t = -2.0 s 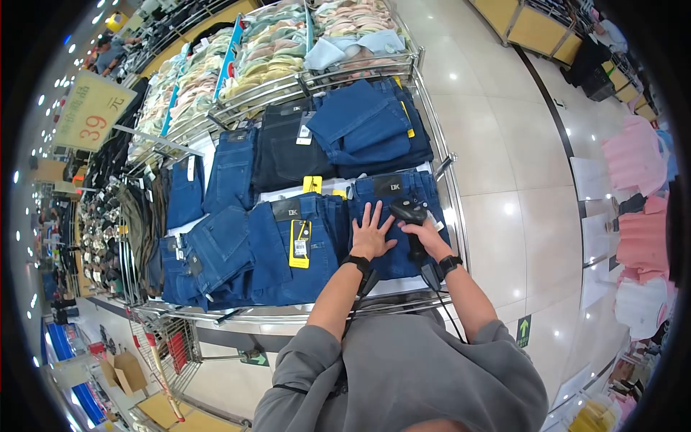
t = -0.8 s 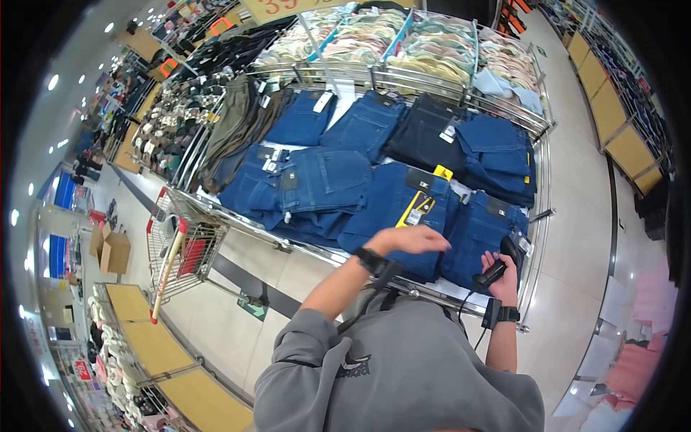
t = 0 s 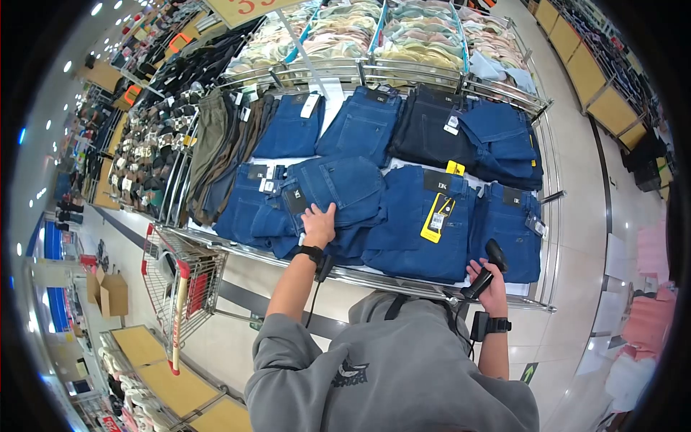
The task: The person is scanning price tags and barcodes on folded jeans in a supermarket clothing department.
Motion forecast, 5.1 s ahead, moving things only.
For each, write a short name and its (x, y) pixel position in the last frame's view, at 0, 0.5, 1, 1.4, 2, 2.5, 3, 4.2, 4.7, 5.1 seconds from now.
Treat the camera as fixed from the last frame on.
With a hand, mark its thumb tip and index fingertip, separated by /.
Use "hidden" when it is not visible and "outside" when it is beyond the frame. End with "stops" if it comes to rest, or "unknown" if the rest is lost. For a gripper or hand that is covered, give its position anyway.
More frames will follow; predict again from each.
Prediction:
black handheld barcode scanner: (490, 266) (483, 263) (486, 261) (494, 254) (511, 246) (518, 250) (522, 257) (504, 226) (552, 241) (584, 245)
blue jeans with back pocket: (337, 191) (333, 190) (335, 192) (334, 192) (344, 166) (451, 207) (435, 222) (442, 218) (467, 230) (483, 230)
left hand: (328, 227)/(331, 205) (318, 221)/(327, 209) (318, 235)/(325, 216) (316, 226)/(322, 212) (290, 138)/(298, 131) (383, 169)/(408, 165) (381, 205)/(386, 186) (494, 267)/(505, 266) (416, 204)/(406, 179) (413, 173)/(406, 159)
right hand: (487, 264)/(481, 259) (480, 260)/(474, 256) (483, 261)/(476, 257) (490, 255)/(484, 250) (508, 246)/(501, 242) (514, 250)/(507, 245) (518, 257)/(512, 251) (491, 244)/(493, 232) (538, 260)/(544, 238) (568, 258)/(574, 243)

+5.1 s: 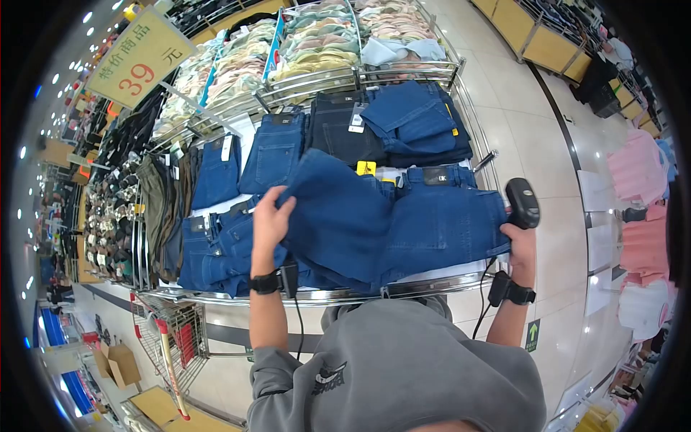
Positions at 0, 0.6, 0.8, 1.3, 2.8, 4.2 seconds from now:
black handheld barcode scanner: (520, 207) (474, 214) (471, 216) (452, 226) (430, 239) (459, 249)
blue jeans with back pocket: (383, 230) (362, 226) (364, 226) (374, 223) (355, 235) (366, 222)
left hand: (292, 199)/(285, 187) (266, 242)/(261, 227) (289, 227)/(288, 210) (356, 193)/(354, 187) (382, 314)/(390, 304) (285, 281)/(299, 276)
right hand: (503, 228)/(507, 209) (468, 233)/(469, 229) (463, 232)/(464, 227) (447, 242)/(449, 242) (427, 256)/(432, 256) (456, 267)/(458, 260)

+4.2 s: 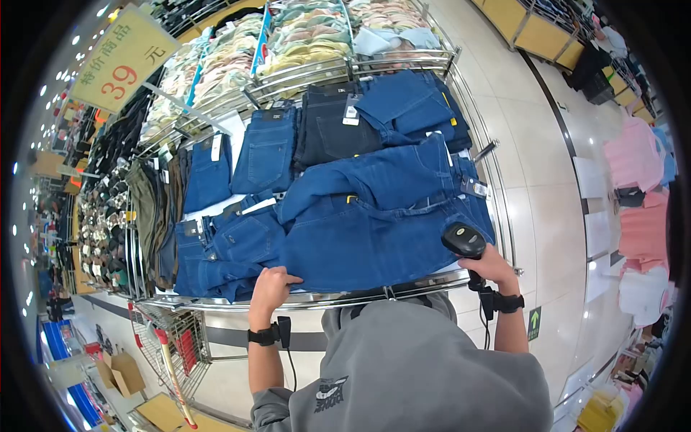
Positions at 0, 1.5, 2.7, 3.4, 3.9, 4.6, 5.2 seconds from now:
black handheld barcode scanner: (464, 243) (455, 185) (407, 199) (402, 200) (404, 197) (408, 197) (409, 196)
left hand: (285, 285)/(299, 279) (415, 228)/(419, 214) (397, 225)/(402, 221) (394, 231)/(399, 225) (394, 222)/(398, 216) (400, 217)/(399, 214) (399, 216)/(399, 210)
right hand: (463, 263)/(463, 255) (449, 190)/(446, 186) (410, 215)/(413, 203) (403, 216)/(410, 205) (407, 209)/(414, 200) stops

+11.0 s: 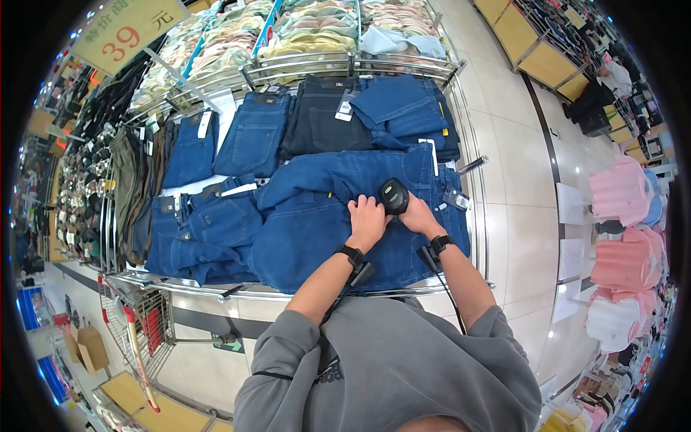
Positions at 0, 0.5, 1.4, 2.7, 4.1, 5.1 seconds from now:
black handheld barcode scanner: (394, 198) (409, 199) (454, 215) (506, 230) (536, 183) (469, 231)
blue jeans with back pocket: (343, 213) (345, 213) (354, 214) (359, 220) (378, 165) (347, 199)
left hand: (389, 217)/(380, 212) (386, 216)/(381, 214) (349, 246)/(347, 238) (284, 252)/(265, 254) (255, 112)/(256, 99) (248, 249)/(250, 238)
right hand: (402, 211)/(400, 194) (422, 212)/(420, 200) (453, 230)/(449, 221) (500, 242)/(493, 224) (532, 198)/(522, 174) (462, 240)/(457, 232)

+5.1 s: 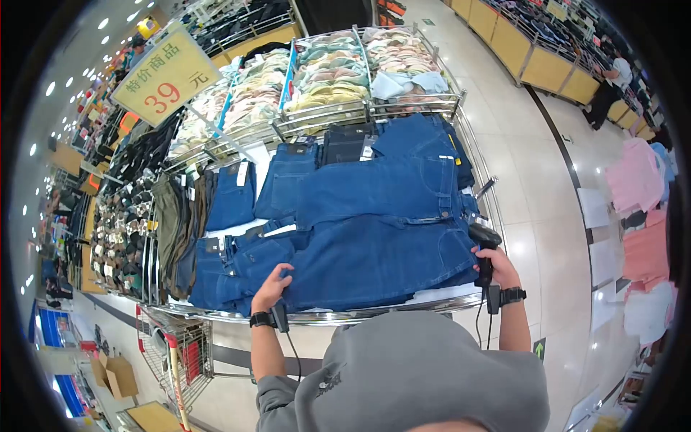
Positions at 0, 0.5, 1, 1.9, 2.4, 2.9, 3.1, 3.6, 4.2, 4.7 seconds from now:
black handheld barcode scanner: (485, 245) (490, 258) (501, 256) (471, 193) (465, 194) (464, 190) (470, 193) (462, 207) (483, 222) (470, 236)
blue jeans with back pocket: (376, 230) (387, 236) (384, 235) (382, 200) (379, 201) (368, 196) (366, 195) (372, 199) (373, 234) (381, 244)
left hand: (292, 280)/(293, 270) (285, 281)/(287, 277) (279, 283)/(281, 279) (311, 198)/(294, 193) (311, 206)/(303, 206) (290, 194)/(287, 191) (283, 195)/(280, 194) (293, 206)/(285, 205) (281, 244)/(276, 234) (317, 226)/(316, 213)
right hand: (479, 254)/(475, 248) (484, 265)/(479, 259) (495, 263)/(490, 252) (463, 197)/(462, 193) (459, 201)/(458, 195) (460, 198)/(459, 191) (465, 201)/(464, 193) (459, 215)/(456, 212) (479, 233)/(474, 229) (465, 244)/(460, 242)

